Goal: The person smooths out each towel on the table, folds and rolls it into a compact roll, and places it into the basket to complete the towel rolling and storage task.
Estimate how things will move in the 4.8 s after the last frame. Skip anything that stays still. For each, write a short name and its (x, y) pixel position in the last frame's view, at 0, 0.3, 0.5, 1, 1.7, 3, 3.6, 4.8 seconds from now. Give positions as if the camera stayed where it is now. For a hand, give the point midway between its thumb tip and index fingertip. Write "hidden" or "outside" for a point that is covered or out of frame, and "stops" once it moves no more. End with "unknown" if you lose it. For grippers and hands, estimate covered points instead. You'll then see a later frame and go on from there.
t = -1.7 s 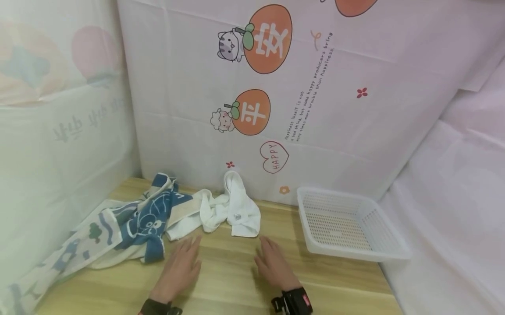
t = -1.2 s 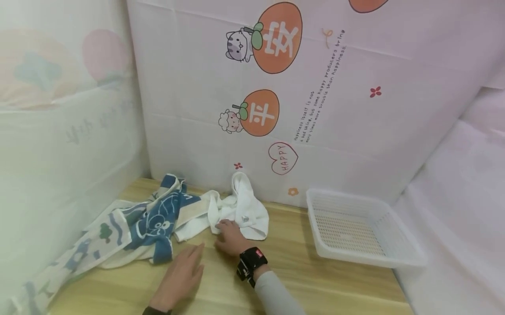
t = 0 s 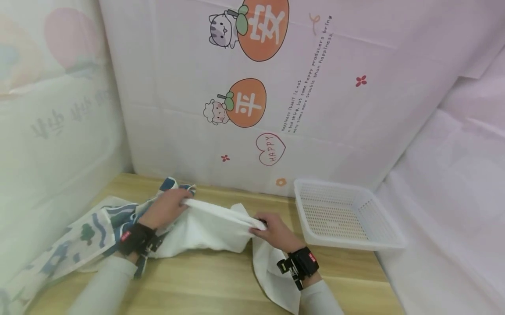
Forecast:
white towel: (221, 229) (222, 211) (213, 183) (208, 235) (206, 233) (210, 248) (215, 251) (202, 256)
left hand: (196, 204) (182, 172) (150, 137) (139, 257) (156, 231) (136, 266) (178, 179) (149, 204)
right hand: (256, 229) (268, 216) (283, 203) (284, 255) (275, 270) (311, 279) (311, 296) (274, 229)

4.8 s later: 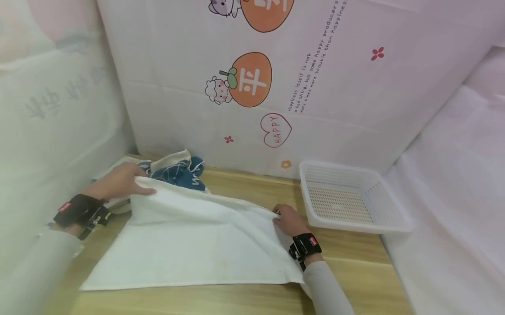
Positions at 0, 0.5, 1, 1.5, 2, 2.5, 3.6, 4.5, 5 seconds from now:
white towel: (207, 242) (204, 242) (197, 241) (197, 243) (197, 235) (198, 236) (204, 232) (200, 236) (202, 235)
left hand: (152, 191) (139, 185) (136, 167) (131, 186) (122, 166) (142, 178) (115, 239) (91, 234) (99, 216)
right hand: (279, 214) (285, 231) (287, 209) (291, 202) (286, 199) (276, 212) (277, 253) (269, 257) unknown

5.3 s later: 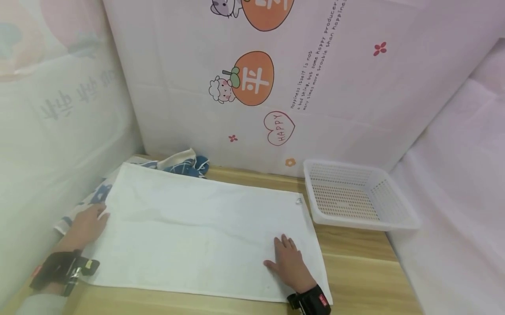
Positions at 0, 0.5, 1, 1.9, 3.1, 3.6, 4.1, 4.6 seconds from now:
white towel: (208, 233) (207, 232) (207, 233) (208, 217) (213, 206) stops
left hand: (109, 210) (96, 238) (98, 262) (87, 209) (128, 164) (114, 196) (112, 208) (109, 203)
right hand: (275, 252) (284, 270) (295, 296) (313, 259) (295, 195) (280, 219) stops

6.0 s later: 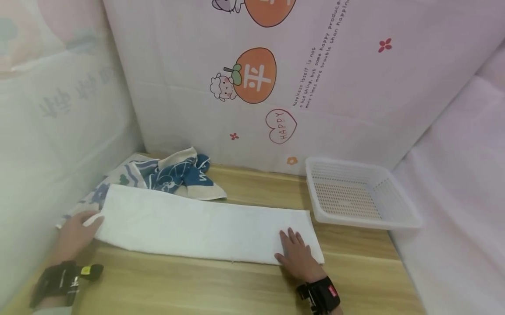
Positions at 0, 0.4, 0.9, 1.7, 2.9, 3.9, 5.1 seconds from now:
white towel: (209, 229) (216, 230) (235, 228) (241, 226) (263, 232) (265, 231) (254, 228)
left hand: (103, 213) (131, 179) (235, 198) (257, 246) (217, 245) (224, 249) (216, 243)
right hand: (283, 243) (284, 237) (259, 214) (263, 223) (316, 223) (297, 240) (285, 260)

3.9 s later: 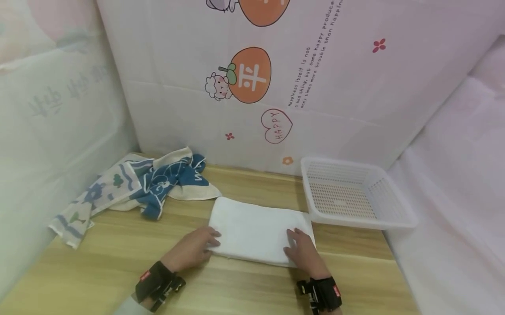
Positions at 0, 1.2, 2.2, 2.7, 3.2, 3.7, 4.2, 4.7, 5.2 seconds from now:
white towel: (260, 231) (249, 228) (238, 235) (237, 233) (251, 230) (254, 229) (253, 226) (253, 224) (253, 220)
left hand: (219, 249) (211, 244) (214, 260) (248, 281) (273, 283) (245, 275) (245, 272) (247, 261) (248, 254)
right hand: (292, 240) (279, 260) (284, 247) (279, 217) (279, 220) (267, 278) (265, 266) (266, 264) (263, 251)

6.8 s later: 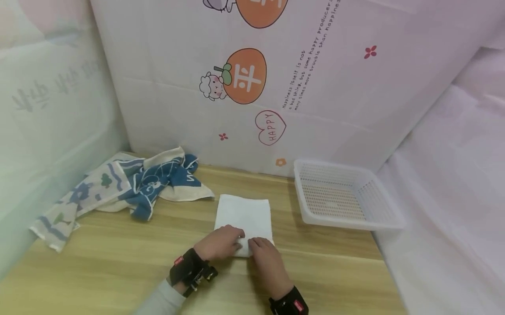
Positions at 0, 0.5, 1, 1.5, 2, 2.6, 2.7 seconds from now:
white towel: (244, 227) (245, 238) (243, 234) (242, 238) (239, 236) (243, 228) (242, 227)
left hand: (247, 243) (244, 251) (248, 238) (244, 240) (244, 234) (248, 221) (247, 222)
right hand: (258, 249) (252, 246) (252, 242) (251, 234) (247, 231) stops

